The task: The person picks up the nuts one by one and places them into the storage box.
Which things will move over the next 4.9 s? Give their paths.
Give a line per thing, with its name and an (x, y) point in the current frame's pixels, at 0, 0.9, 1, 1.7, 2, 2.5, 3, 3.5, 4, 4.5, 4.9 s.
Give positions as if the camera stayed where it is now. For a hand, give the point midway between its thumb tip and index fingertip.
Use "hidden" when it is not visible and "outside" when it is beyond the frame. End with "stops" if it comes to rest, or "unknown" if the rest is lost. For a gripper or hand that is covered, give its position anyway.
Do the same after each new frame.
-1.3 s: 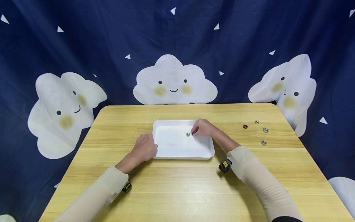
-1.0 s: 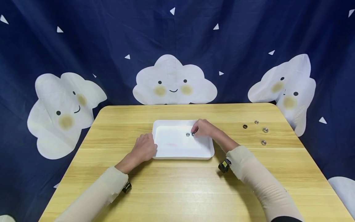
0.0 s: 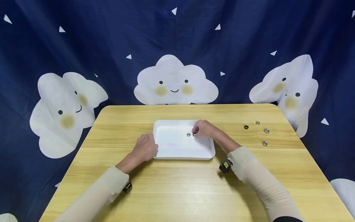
right hand: (194, 135) (193, 132) (193, 131) (203, 124) (209, 122) (215, 121) (224, 120) (228, 120) (232, 120) (236, 122) (239, 123)

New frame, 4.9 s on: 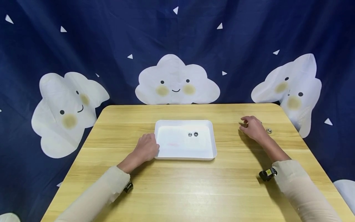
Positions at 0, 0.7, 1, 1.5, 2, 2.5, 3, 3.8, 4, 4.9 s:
black metal nut: (248, 127) (248, 127) (248, 127) (248, 127) (248, 127) (247, 127) (246, 126) (241, 125) (239, 124) (223, 121)
right hand: (241, 123) (245, 125) (246, 126) (247, 128) (248, 128) (248, 128) (246, 127) (241, 125) (238, 124) (223, 121)

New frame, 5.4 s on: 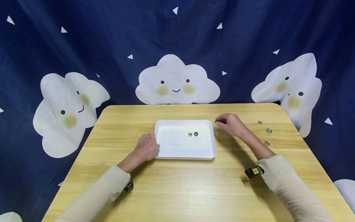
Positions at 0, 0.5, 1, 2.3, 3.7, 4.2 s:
black metal nut: (216, 121) (210, 123) (204, 125) (200, 129) stops
right hand: (216, 122) (209, 123) (203, 126) (199, 131) (199, 132) (200, 128)

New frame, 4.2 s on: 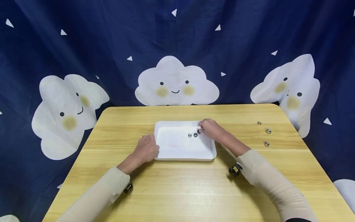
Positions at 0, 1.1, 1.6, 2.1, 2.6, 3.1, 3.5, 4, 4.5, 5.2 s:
right hand: (199, 129) (210, 126) (222, 124) (236, 125) (247, 123) (258, 123) (263, 124) (267, 125) (270, 127) (269, 131)

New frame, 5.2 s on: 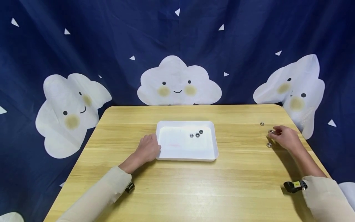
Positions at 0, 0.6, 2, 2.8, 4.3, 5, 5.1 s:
large silver nut: (271, 132) (271, 132) (270, 132) (262, 126) (230, 120) (214, 126) (212, 126)
right hand: (272, 132) (271, 134) (271, 135) (262, 127) (230, 121) (214, 127) (212, 128)

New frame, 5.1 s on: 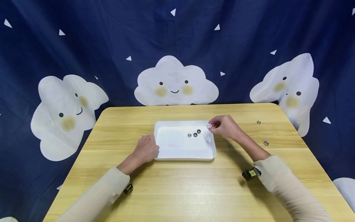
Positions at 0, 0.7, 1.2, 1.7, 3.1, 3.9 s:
large silver nut: (209, 126) (198, 133) (195, 140) stops
right hand: (209, 128) (198, 135) (195, 142) (195, 143) (196, 141) (202, 134)

